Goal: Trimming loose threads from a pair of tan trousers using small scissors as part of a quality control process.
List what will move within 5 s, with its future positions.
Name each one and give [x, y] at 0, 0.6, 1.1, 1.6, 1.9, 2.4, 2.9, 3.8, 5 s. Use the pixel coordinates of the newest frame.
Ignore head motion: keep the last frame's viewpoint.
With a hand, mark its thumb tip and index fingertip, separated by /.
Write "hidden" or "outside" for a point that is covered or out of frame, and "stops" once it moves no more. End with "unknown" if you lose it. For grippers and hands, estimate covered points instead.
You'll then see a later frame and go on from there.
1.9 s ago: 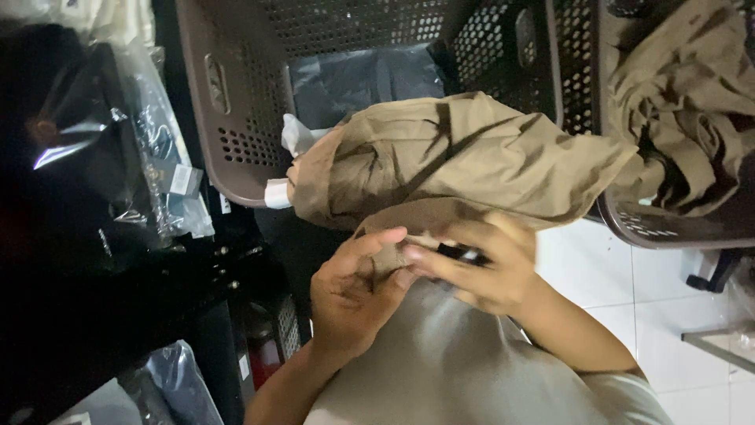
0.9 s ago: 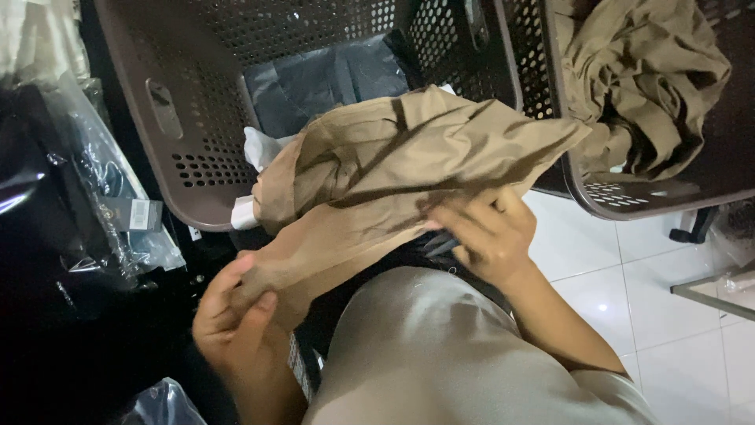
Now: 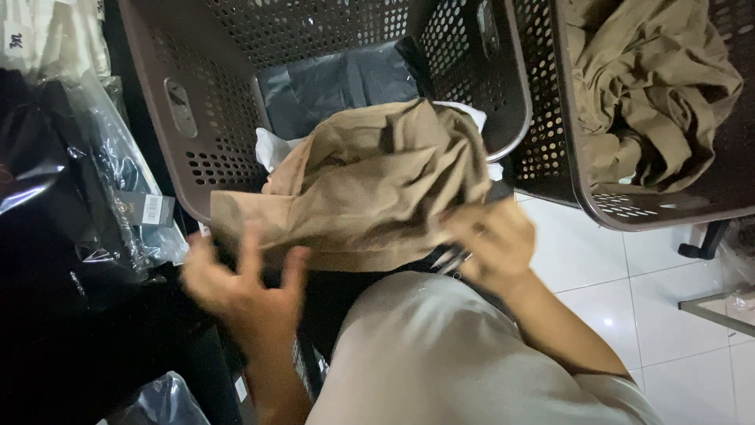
tan trousers with white pockets: [366, 189] [357, 194] [355, 205] [366, 205] [357, 201] [365, 195] [363, 195] [364, 197] [344, 200]
small black thread scissors: [452, 259] [441, 224] [453, 186] [483, 223] [450, 233] [440, 268] [433, 255] [419, 262] [465, 219]
left hand: [305, 262]/[264, 231] [341, 290]/[338, 273] [321, 296]/[316, 288] [268, 293]/[266, 285] [401, 274]/[391, 241] [393, 248]/[390, 236] [391, 250]/[388, 236] [374, 233]/[374, 240] [349, 260]/[352, 265]
right hand: [464, 268]/[446, 226] [416, 220]/[418, 195] [448, 176]/[433, 164] [457, 208]/[445, 218] [416, 222]/[409, 228] [422, 247]/[424, 244] [436, 250]/[437, 223] [408, 244]/[418, 241] [434, 229]/[451, 242]

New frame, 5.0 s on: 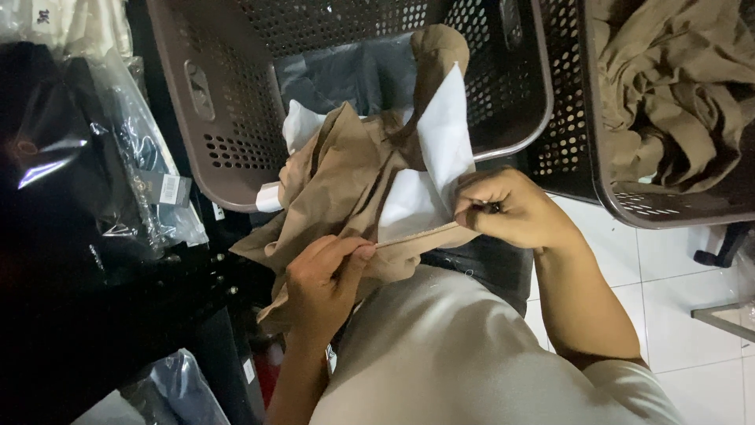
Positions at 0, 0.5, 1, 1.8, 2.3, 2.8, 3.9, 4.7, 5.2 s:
tan trousers with white pockets: [366, 183] [365, 182] [355, 183] [380, 186] [380, 186] [389, 188] [400, 191] [386, 198] [395, 192]
small black thread scissors: [487, 208] [442, 256] [465, 209] [478, 218] [488, 224] [528, 204] [541, 207] [539, 213] [540, 232]
left hand: [369, 243]/[370, 249] [428, 262]/[374, 206] [378, 250]/[376, 245] [396, 281]/[375, 232] [394, 245]/[395, 249] [359, 230]/[369, 239] [362, 232]/[366, 236] [440, 251]/[444, 255] [429, 251]/[442, 257]
right hand: [455, 217]/[472, 230] [420, 249]/[418, 247] [429, 199]/[426, 190] [434, 225]/[417, 232] [454, 228]/[457, 210] [529, 210]/[515, 222] [510, 220]/[506, 219] [492, 214]/[494, 185] [496, 236]/[515, 186]

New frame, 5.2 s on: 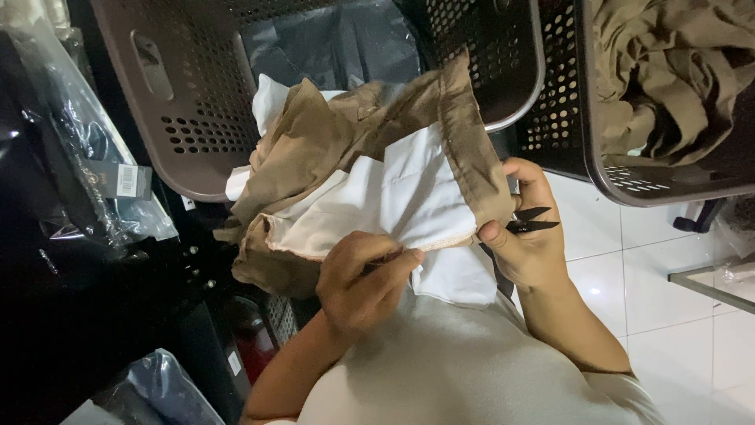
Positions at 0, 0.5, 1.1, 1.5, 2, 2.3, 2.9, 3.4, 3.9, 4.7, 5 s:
tan trousers with white pockets: [372, 183] [366, 184] [360, 184] [365, 183] [375, 181] [375, 180] [372, 177] [371, 173] [363, 177] [331, 193] [307, 195]
small black thread scissors: [530, 221] [500, 267] [509, 269] [584, 257] [566, 198] [543, 202] [547, 189] [455, 186] [507, 196] [482, 178] [469, 169]
left hand: [410, 251]/[424, 257] [408, 261]/[416, 266] [412, 258]/[417, 269] [403, 249]/[409, 263] [442, 283]/[454, 272] [431, 278]/[433, 250] [408, 255]/[393, 215] [398, 249]/[410, 230] [382, 238]/[373, 216] [301, 244]/[297, 234] [278, 240]/[272, 228]
right hand: [483, 227]/[502, 170] [449, 248]/[445, 248] [464, 245]/[461, 246] [570, 236]/[518, 251] [524, 184]/[527, 194] [513, 203]/[514, 199] [508, 182]/[523, 172] [443, 181]/[436, 162] [484, 189]/[493, 189] [522, 165]/[503, 151] [440, 162]/[435, 150]

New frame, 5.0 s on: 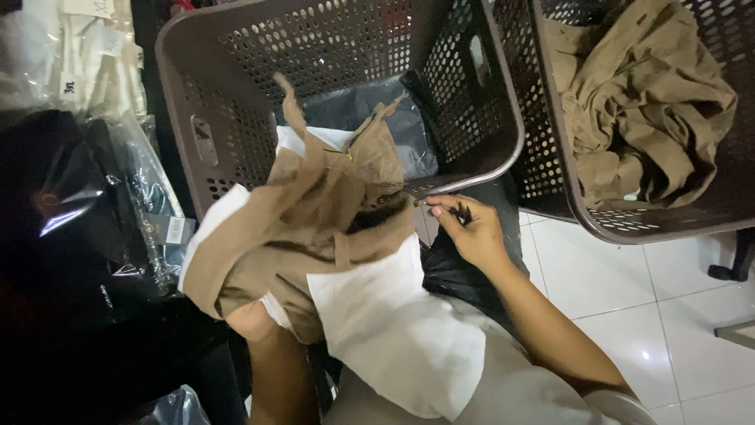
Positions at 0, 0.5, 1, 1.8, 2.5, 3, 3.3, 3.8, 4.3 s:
tan trousers with white pockets: [324, 242] [299, 260] [299, 259] [313, 255] [335, 245] [323, 249] [296, 262] [313, 239] [314, 238]
small black thread scissors: [460, 214] [404, 186] [408, 167] [345, 231] [421, 193] [480, 150] [473, 166] [458, 200] [437, 246]
left hand: [298, 283]/[293, 273] [275, 297]/[269, 288] [258, 294]/[249, 285] [253, 286]/[240, 276] [255, 276]/[237, 267] [235, 277]/[209, 264] [212, 300]/[177, 287] [240, 287]/[163, 282] [219, 290]/[207, 275]
right hand: [435, 208]/[430, 198] [375, 189]/[372, 176] [372, 163]/[369, 172] [300, 224]/[300, 229] [399, 207]/[399, 213] [475, 153]/[461, 110] [386, 194]/[372, 168] [417, 178]/[380, 151] [407, 224]/[393, 222]

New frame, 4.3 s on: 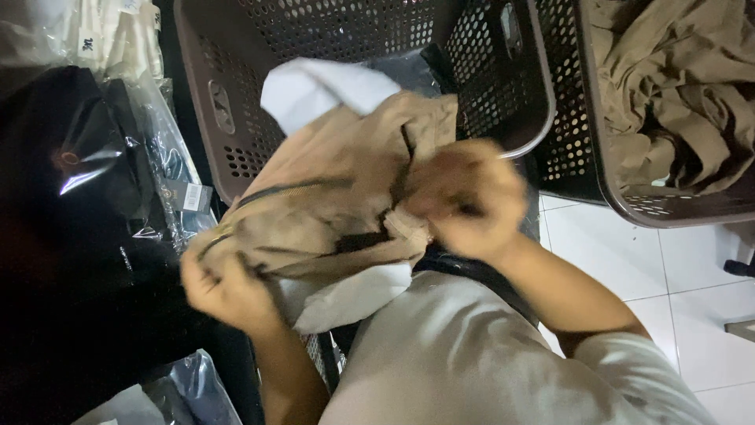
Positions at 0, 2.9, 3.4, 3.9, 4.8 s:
tan trousers with white pockets: [336, 201] [400, 184] [400, 190] [378, 189] [410, 190]
small black thread scissors: [470, 210] hidden [554, 152] [474, 198] [439, 207]
left hand: [237, 252]/[225, 236] [232, 222]/[233, 196] [291, 235]/[287, 197] [312, 240]/[298, 205] [339, 283]/[344, 288]
right hand: [439, 186]/[423, 184] [703, 39]/[719, 20] [525, 146]/[519, 132] [420, 213]/[427, 192] [329, 346]/[306, 345]

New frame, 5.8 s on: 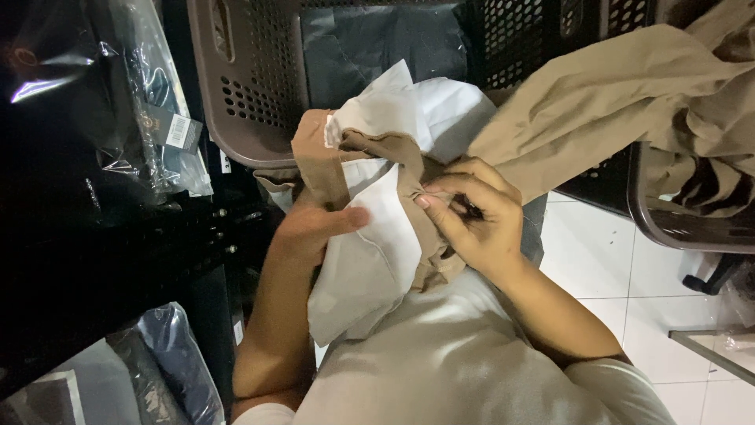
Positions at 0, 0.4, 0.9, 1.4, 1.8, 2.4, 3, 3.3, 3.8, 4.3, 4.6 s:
tan trousers with white pockets: [407, 171] [411, 172] [420, 173] [421, 175] [429, 173] stops
small black thread scissors: [467, 208] [485, 193] [490, 206] [501, 248] [515, 234] [478, 235] [464, 233] [460, 230] [464, 230] [463, 232] [481, 230]
left hand: [368, 211]/[364, 154] [394, 193]/[361, 169] [411, 218]/[386, 189] [427, 238]/[404, 207] [438, 244]/[421, 219] [441, 238]/[429, 222] [442, 241]/[440, 215] [438, 240]/[428, 216] [437, 239]/[424, 208] [440, 237]/[426, 208] [438, 236]/[421, 197]
right hand: [419, 192]/[428, 187] [433, 189]/[438, 189] [438, 203]/[448, 204] [464, 239]/[473, 219] [528, 274]/[512, 180] [473, 244]/[482, 217] [470, 239]/[471, 219] [467, 240]/[467, 220] [467, 244]/[474, 220] [468, 241]/[470, 223] [483, 243]/[486, 212]

